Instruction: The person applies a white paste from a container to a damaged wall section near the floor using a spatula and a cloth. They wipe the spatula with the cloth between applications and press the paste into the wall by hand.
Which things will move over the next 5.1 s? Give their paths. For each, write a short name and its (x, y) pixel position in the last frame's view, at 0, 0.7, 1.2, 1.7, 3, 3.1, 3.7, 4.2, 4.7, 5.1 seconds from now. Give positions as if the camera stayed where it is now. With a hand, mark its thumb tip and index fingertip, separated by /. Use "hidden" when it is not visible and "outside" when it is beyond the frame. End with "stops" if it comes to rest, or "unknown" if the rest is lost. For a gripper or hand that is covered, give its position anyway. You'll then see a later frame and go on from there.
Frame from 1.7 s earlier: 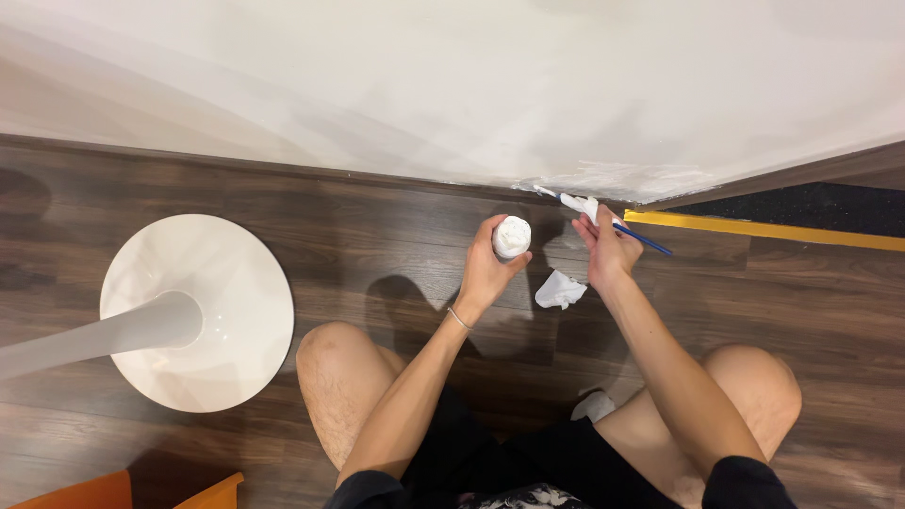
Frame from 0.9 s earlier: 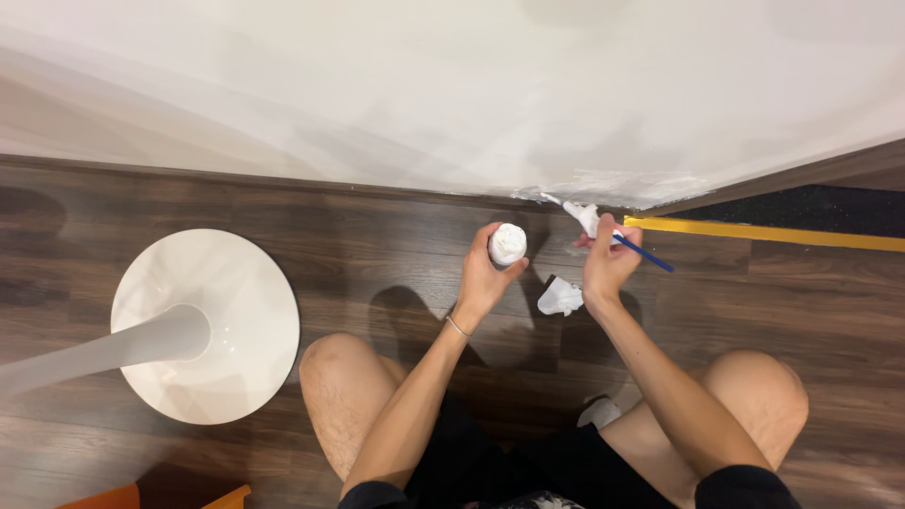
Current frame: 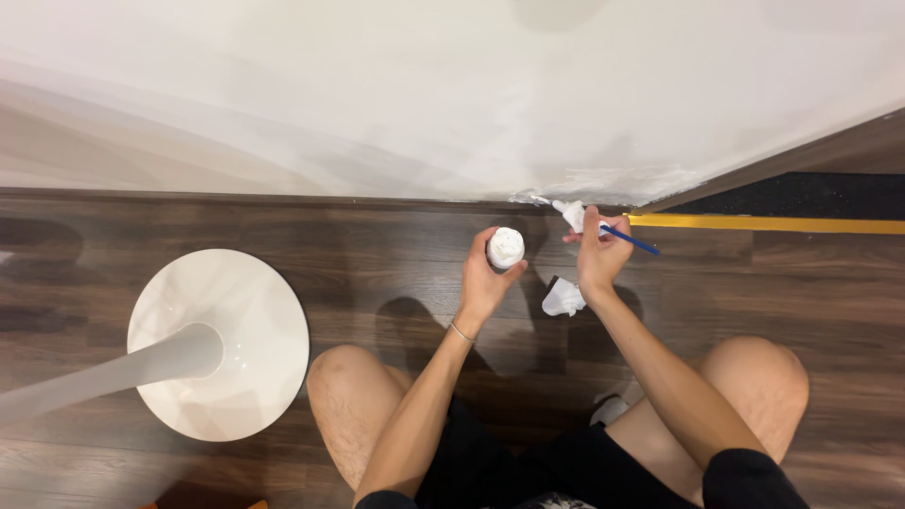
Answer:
blue-handled brush wrapped in tissue: (594, 223) (591, 223) (603, 223) (579, 235) (588, 227) (593, 231) (597, 227) (597, 231) stops
right hand: (590, 208)/(597, 223) (593, 200)/(592, 224) (599, 205)/(598, 216) (569, 225)/(576, 233) (578, 212)/(583, 226) (583, 216)/(592, 232) (585, 210)/(592, 223) (589, 214)/(596, 231) stops

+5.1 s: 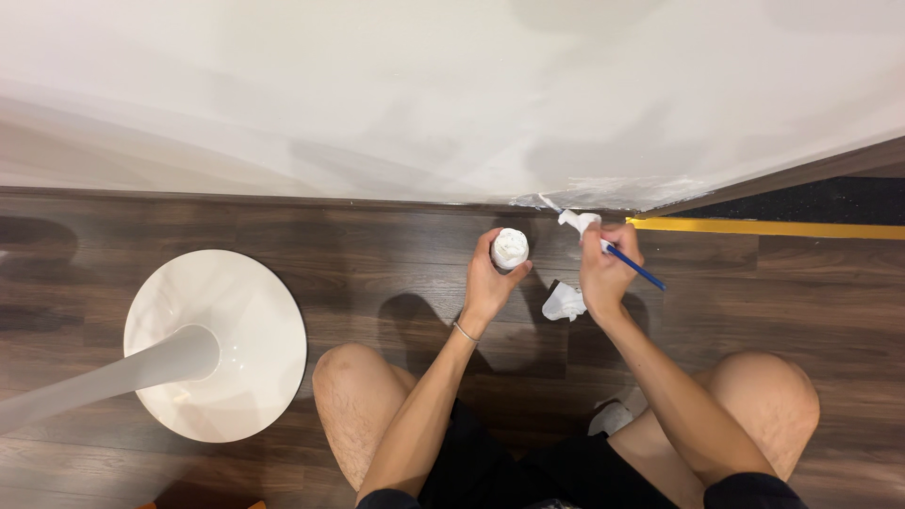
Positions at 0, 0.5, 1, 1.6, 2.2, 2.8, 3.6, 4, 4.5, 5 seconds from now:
small jar of white paste: (509, 249) (509, 250) (508, 249) (509, 248) (510, 250) (485, 273) (511, 299) stops
blue-handled brush wrapped in tissue: (600, 240) (584, 235) (580, 236) (575, 230) (578, 235) (634, 227) (594, 242) (601, 242) (589, 245) (582, 242)
left hand: (530, 263)/(503, 232) (530, 264)/(503, 232) (529, 263)/(502, 232) (529, 262)/(500, 231) (530, 264)/(502, 232) (509, 302)/(481, 246) (530, 312)/(504, 281) stops
right hand: (593, 221)/(599, 238) (574, 221)/(583, 236) (573, 219)/(582, 235) (567, 216)/(576, 231) (568, 219)/(573, 234) (618, 216)/(620, 215) (581, 231)/(584, 232) (588, 231)/(593, 235) (577, 233)/(583, 238) (568, 228)/(573, 233)

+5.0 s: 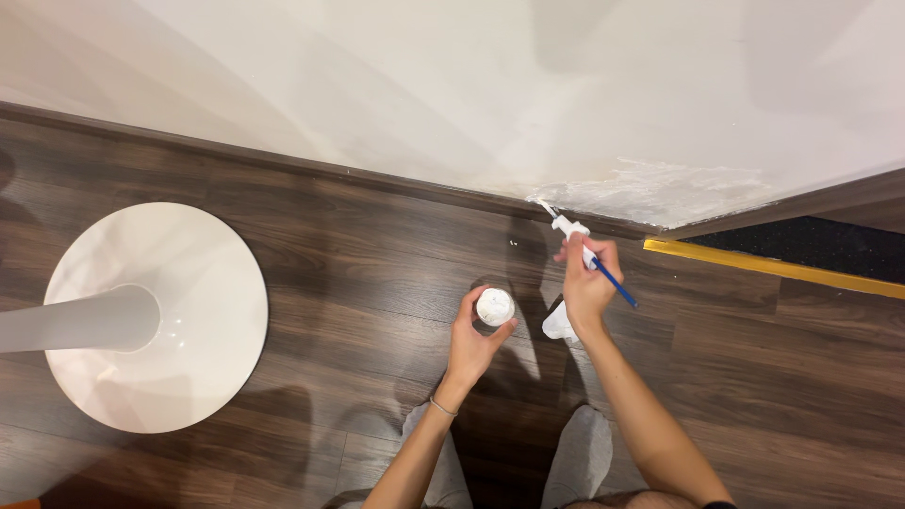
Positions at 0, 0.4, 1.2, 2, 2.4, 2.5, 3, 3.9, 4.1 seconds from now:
blue-handled brush wrapped in tissue: (587, 253) (575, 251) (578, 254) (595, 257) (604, 259) (621, 253) (601, 256) (586, 249) (583, 260)
right hand: (573, 236)/(578, 243) (563, 238)/(568, 242) (566, 238)/(572, 244) (583, 238)/(588, 244) (596, 241)/(602, 247) (610, 238)/(616, 242) (590, 242)/(596, 248) (573, 236)/(578, 240) (569, 243)/(577, 247)

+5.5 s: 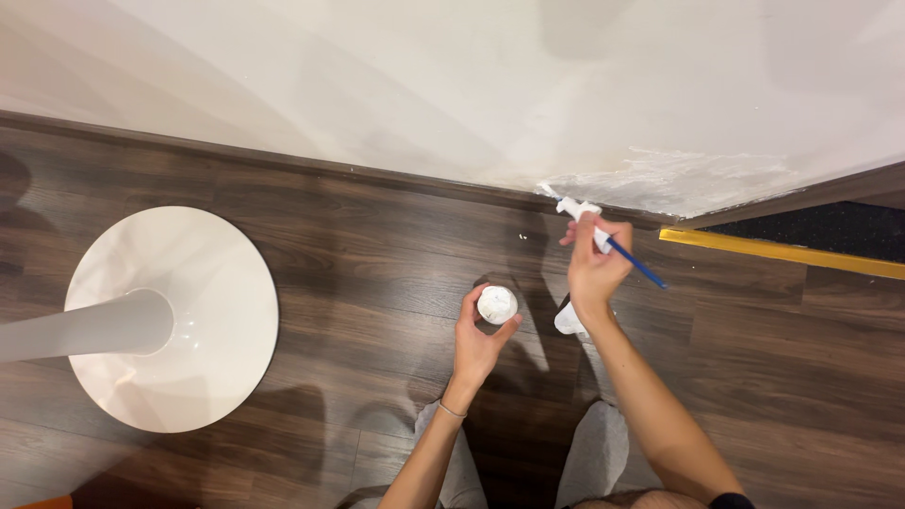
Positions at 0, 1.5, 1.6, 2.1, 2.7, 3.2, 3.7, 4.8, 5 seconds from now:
blue-handled brush wrapped in tissue: (601, 235) (601, 239) (605, 247) (609, 252) (613, 238) (632, 245) (642, 286) (688, 305) (612, 314)
left hand: (519, 317)/(491, 286) (516, 315)/(485, 283) (517, 315)/(485, 284) (517, 316)/(486, 283) (518, 315)/(487, 283) (517, 315)/(486, 282) (522, 310)/(495, 274) (509, 323)/(493, 286) (506, 332)/(483, 287)
right hand: (586, 217)/(592, 222) (586, 223)/(593, 226) (593, 231)/(601, 234) (598, 236)/(609, 240) (600, 222)/(607, 225) (622, 226)/(627, 231) (630, 288)/(634, 272) (674, 292)/(660, 302) (592, 319)/(603, 308)

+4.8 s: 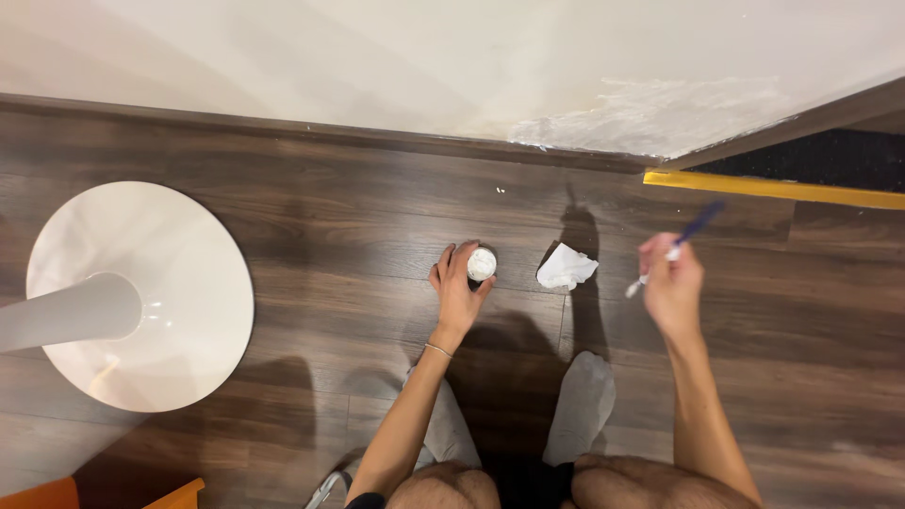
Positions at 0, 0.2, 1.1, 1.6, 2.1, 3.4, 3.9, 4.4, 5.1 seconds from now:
blue-handled brush wrapped in tissue: (673, 250) (597, 265) (583, 232) (577, 213) (576, 201) (575, 194) (568, 195) stops
crumpled white tissue: (566, 269) (566, 269) (550, 218) (550, 179) (553, 161) (552, 155) (550, 152) (549, 152) (543, 148)
left hand: (494, 281)/(475, 245) (491, 290)/(465, 247) (511, 245)/(499, 218) (545, 179)/(535, 174) (545, 166)/(537, 167) (543, 164)/(536, 172) (538, 163)/(529, 172) (540, 163)/(532, 171) (532, 164)/(523, 172)
right hand: (659, 237)/(645, 249) (577, 271)/(588, 260) (568, 214)/(577, 215) (559, 187)/(562, 186) (562, 174)/(563, 178) (558, 163)/(552, 172) (551, 164)/(544, 173) (553, 166)/(543, 180) (547, 165)/(540, 185)

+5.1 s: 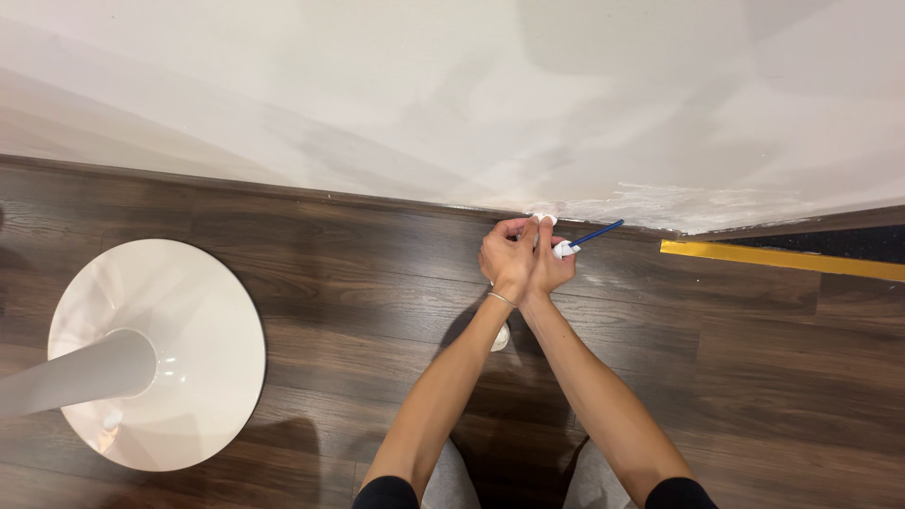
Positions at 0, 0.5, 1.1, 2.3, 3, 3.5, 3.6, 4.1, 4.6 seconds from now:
blue-handled brush wrapped in tissue: (566, 249) (556, 248) (578, 289) (628, 314) (565, 292) (569, 299) (567, 298) (558, 299) (588, 293)
crumpled white tissue: (542, 221) (531, 221) (538, 270) (596, 289) (541, 293) (537, 304) (536, 305) (527, 313) (554, 302)
left hand: (536, 220)/(527, 226) (523, 217)/(515, 224) (533, 286)/(526, 274) (524, 372)/(486, 323) (518, 344)/(494, 314) (480, 349)/(460, 331) (474, 350)/(455, 333) (445, 348)/(434, 335) (453, 353)/(436, 335)
right hand: (550, 220)/(543, 239) (537, 217)/(540, 239) (546, 266)/(548, 262) (601, 294)/(613, 291) (546, 288)/(550, 284) (536, 298)/(535, 291) (537, 300)/(533, 292) (527, 309)/(526, 299) (554, 295)/(558, 287)

